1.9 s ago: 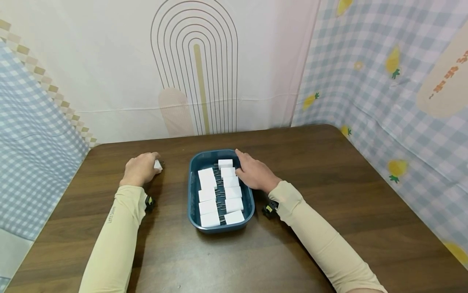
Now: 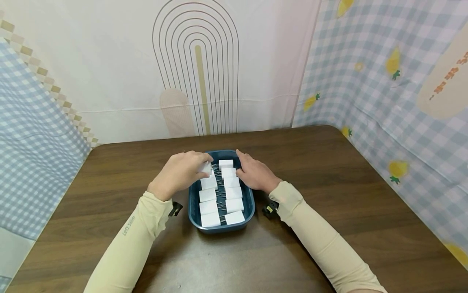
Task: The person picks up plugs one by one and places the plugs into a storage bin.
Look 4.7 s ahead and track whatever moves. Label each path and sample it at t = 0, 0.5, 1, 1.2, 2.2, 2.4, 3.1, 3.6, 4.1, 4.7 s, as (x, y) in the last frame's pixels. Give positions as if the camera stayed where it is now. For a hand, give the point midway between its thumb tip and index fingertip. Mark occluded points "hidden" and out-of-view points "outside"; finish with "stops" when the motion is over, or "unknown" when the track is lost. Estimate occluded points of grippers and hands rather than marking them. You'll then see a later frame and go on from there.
white plug adapter: (206, 168) (209, 179) (209, 184) (209, 184) (208, 186) stops
left hand: (212, 169) (217, 181) (217, 186) (216, 186) (214, 189) (215, 188) (217, 176) (217, 177) (215, 182) unknown

